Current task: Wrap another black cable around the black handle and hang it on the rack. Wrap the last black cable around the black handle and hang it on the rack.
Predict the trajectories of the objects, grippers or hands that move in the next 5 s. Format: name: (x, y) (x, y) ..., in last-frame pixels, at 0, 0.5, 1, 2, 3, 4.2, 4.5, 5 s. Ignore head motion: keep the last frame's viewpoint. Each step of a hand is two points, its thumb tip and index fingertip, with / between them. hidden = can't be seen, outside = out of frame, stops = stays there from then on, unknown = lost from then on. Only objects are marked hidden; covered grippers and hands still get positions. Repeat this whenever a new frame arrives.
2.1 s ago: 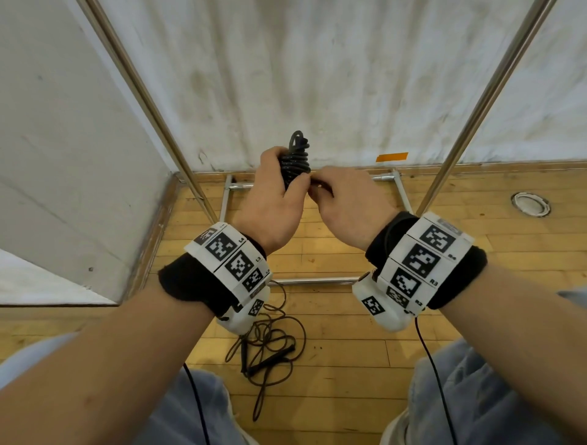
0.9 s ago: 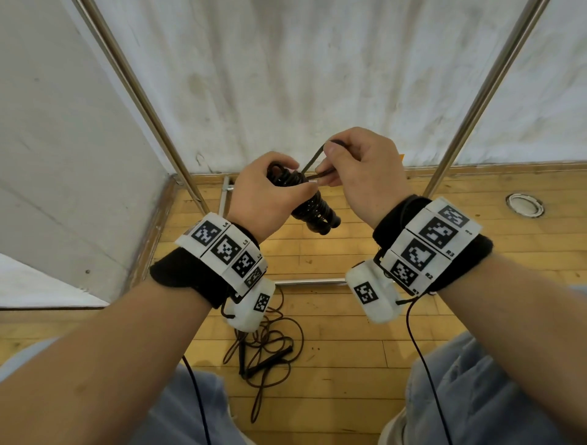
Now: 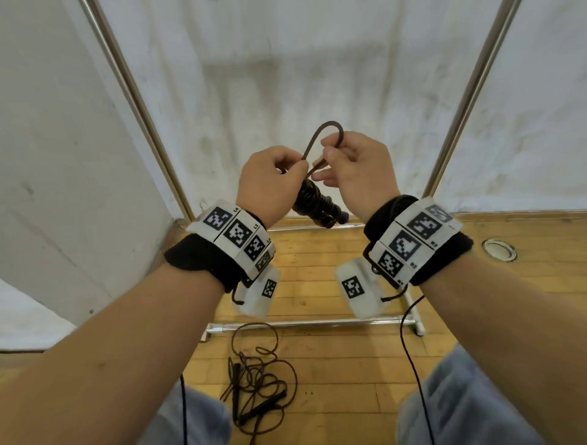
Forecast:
coiled black jump rope: (311, 200) outside outside outside hidden hidden hidden hidden
black-handled jump rope: (258, 390) (258, 390) (258, 390) (258, 390) (258, 390) (276, 342) (286, 309) (318, 267)
left hand: (305, 160)/(311, 163) outside outside outside (244, 336)/(242, 338) (257, 339)/(260, 331) (265, 301)/(268, 301) (271, 249)/(278, 247)
right hand: (328, 147)/(320, 145) outside outside outside (263, 340)/(268, 346) (298, 323)/(312, 328) (296, 305)/(293, 296) (329, 243)/(337, 251)

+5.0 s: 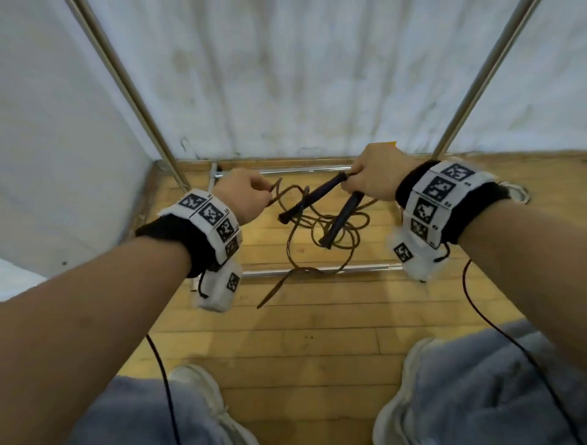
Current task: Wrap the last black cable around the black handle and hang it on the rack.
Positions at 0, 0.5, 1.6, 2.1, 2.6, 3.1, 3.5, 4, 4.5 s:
black-handled jump rope: (326, 209) (329, 165) (327, 163) (320, 146) (316, 142) (272, 91) (269, 90) (270, 108) (251, 99)
left hand: (267, 189)/(276, 186) (323, 155)/(325, 165) (320, 178)/(322, 184) (312, 155)/(307, 154) (310, 154)/(303, 148) (276, 105)/(283, 119) (283, 106)/(283, 118) (280, 116)/(294, 128) (269, 113)/(278, 118)
right hand: (340, 180)/(350, 190) (335, 124)/(343, 147) (343, 135)/(324, 145) (349, 97)/(349, 120) (349, 83)/(351, 109) (325, 144)/(333, 160) (308, 152)/(306, 168) (285, 205)/(281, 213) (278, 191)/(281, 210)

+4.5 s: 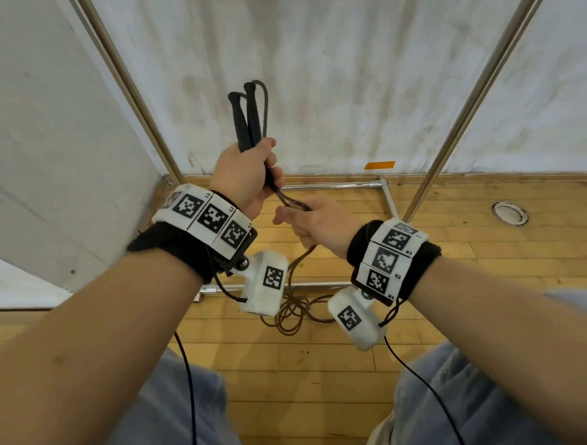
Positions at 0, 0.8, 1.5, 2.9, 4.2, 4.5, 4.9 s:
black-handled jump rope: (249, 130) (304, 190) (304, 175) (246, 131) (237, 156) (286, 197) (300, 207)
left hand: (267, 140)/(275, 144) (309, 212)/(312, 214) (305, 193)/(307, 197) (258, 138)/(264, 143) (236, 165)/(229, 172) (299, 213)/(278, 222) (291, 224)/(302, 219)
right hand: (274, 210)/(276, 227) (317, 144)/(322, 164) (317, 129)/(323, 144) (286, 183)/(280, 205) (306, 172)/(313, 187) (316, 151)/(316, 162) (320, 150)/(327, 172)

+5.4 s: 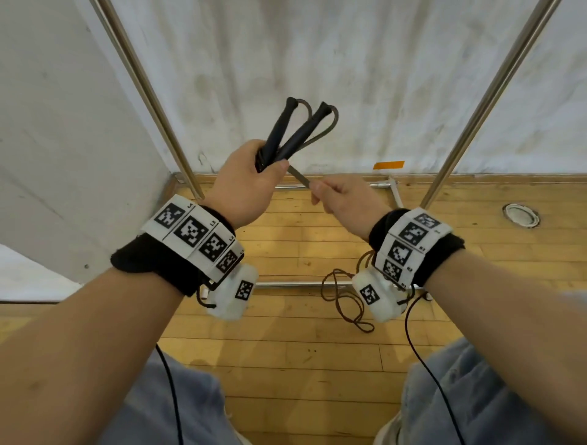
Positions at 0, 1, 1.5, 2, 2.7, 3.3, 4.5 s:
black-handled jump rope: (278, 150) (298, 185) (289, 201) (310, 183) (275, 155) (277, 176) (285, 192)
left hand: (286, 156)/(282, 152) (298, 201)/(291, 196) (272, 207)/(269, 201) (306, 199)/(299, 189) (283, 158)/(264, 157) (279, 185)/(261, 180) (286, 204)/(270, 190)
right hand: (312, 180)/(314, 204) (311, 174)/(313, 206) (330, 156)/(332, 183) (346, 153)/(338, 163) (294, 207)/(293, 226) (305, 180)/(322, 207) (297, 199)/(307, 220)

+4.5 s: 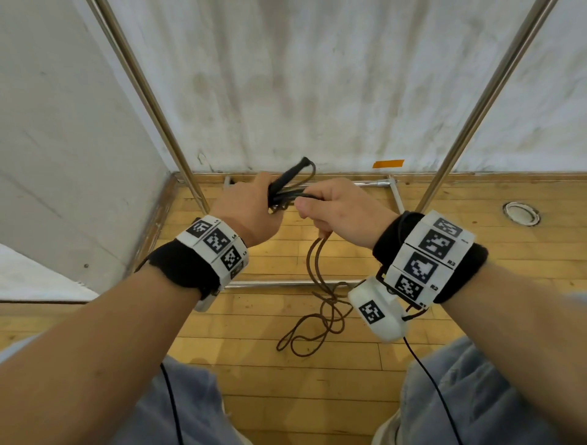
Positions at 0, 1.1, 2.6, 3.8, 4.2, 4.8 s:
black-handled jump rope: (282, 191) (310, 179) (266, 190) (301, 169) (307, 170) (260, 148)
left hand: (284, 203)/(268, 189) (317, 197)/(298, 187) (262, 202)/(257, 184) (307, 177)/(291, 181) (312, 176)/(297, 168) (266, 154)/(255, 138)
right hand: (293, 198)/(303, 219) (319, 177)/(328, 196) (283, 208)/(289, 229) (312, 178)/(307, 191) (304, 196)/(306, 207) (304, 188)/(303, 213)

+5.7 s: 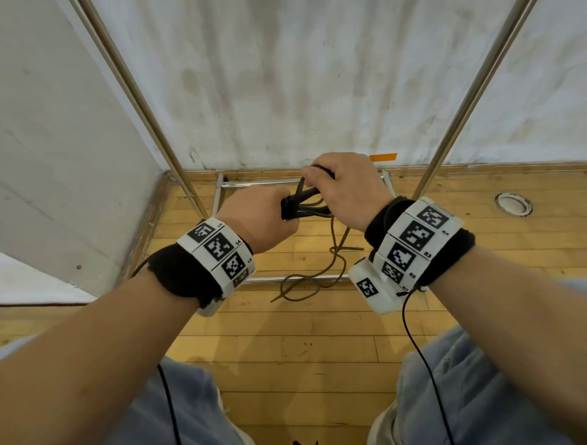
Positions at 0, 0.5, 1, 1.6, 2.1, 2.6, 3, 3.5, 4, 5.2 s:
black-handled jump rope: (295, 206) (304, 198) (274, 148) (277, 137) (255, 158) (308, 205) (312, 205) (282, 156) (307, 164) (312, 208)
left hand: (297, 211)/(289, 208) (315, 210)/(309, 206) (285, 152)/(270, 143) (285, 135)/(274, 135) (257, 167)/(250, 143) (317, 217)/(307, 195) (320, 215)/(312, 203) (300, 164)/(283, 162) (320, 170)/(312, 162) (325, 222)/(312, 205)
right hand: (305, 162)/(307, 184) (312, 153)/(322, 177) (286, 182)/(287, 200) (285, 184)/(275, 204) (292, 177)/(296, 201) (313, 142)/(325, 174) (315, 145)/(325, 175) (303, 161)/(290, 172) (324, 168)/(322, 178) (312, 154)/(322, 177)

